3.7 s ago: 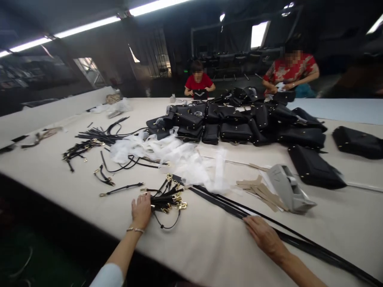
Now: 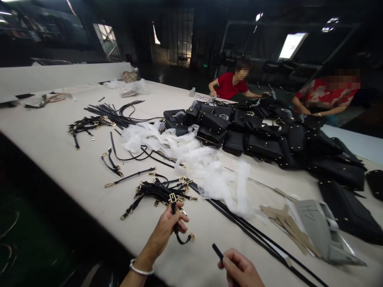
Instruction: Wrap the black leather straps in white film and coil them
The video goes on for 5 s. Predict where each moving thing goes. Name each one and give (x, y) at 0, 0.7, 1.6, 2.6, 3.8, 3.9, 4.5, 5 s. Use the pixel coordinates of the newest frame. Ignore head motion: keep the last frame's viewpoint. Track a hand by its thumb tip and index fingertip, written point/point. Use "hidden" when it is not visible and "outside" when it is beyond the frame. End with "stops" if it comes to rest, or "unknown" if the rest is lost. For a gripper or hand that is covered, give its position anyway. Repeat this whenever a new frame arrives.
short black strap with gold buckle: (177, 230) (213, 221) (216, 224) (228, 252) (230, 248) (230, 248) (232, 244) (228, 236)
long black leather strap: (230, 271) (278, 261) (296, 270) outside (311, 277) (310, 277) (317, 280) outside
left hand: (180, 211)/(183, 208) (219, 216)/(218, 215) (222, 216)/(227, 211) (245, 255)/(247, 257) (242, 245)/(241, 253) (242, 244)/(241, 251) (247, 249)/(244, 246) (250, 250)/(250, 247)
right hand: (223, 252)/(220, 262) (222, 203)/(219, 211) (231, 216)/(233, 230) (270, 219)/(243, 210) (256, 238)/(248, 244) (255, 238)/(247, 244) (251, 250)/(246, 238) (256, 238)/(246, 229)

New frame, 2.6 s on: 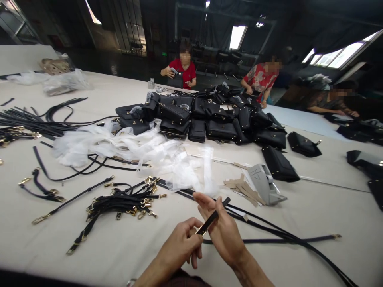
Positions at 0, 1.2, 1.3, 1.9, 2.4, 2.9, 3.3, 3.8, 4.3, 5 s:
short black strap with gold buckle: (194, 237) (196, 231) (196, 231) (196, 229) (191, 226) (183, 223) (182, 228) (185, 229) (187, 232) (189, 229)
long black leather strap: (257, 241) (250, 230) (249, 231) (252, 231) (250, 258) (244, 245) (255, 235) (252, 236) (249, 233) (250, 232)
left hand: (203, 236)/(206, 236) (201, 227)/(202, 234) (201, 227)/(202, 233) (203, 229)/(202, 227) (204, 231)/(204, 228) (195, 225)/(195, 220) (199, 236)/(197, 227) (196, 240)/(194, 228) (200, 239)/(199, 233) (188, 231)/(183, 230)
right hand: (219, 196)/(198, 195) (210, 217)/(207, 223) (209, 217)/(206, 223) (205, 230)/(203, 220) (208, 218)/(203, 212) (214, 213)/(215, 238) (215, 233)/(218, 250) (205, 228)/(209, 243) (199, 235)/(203, 245) (196, 232)/(206, 233)

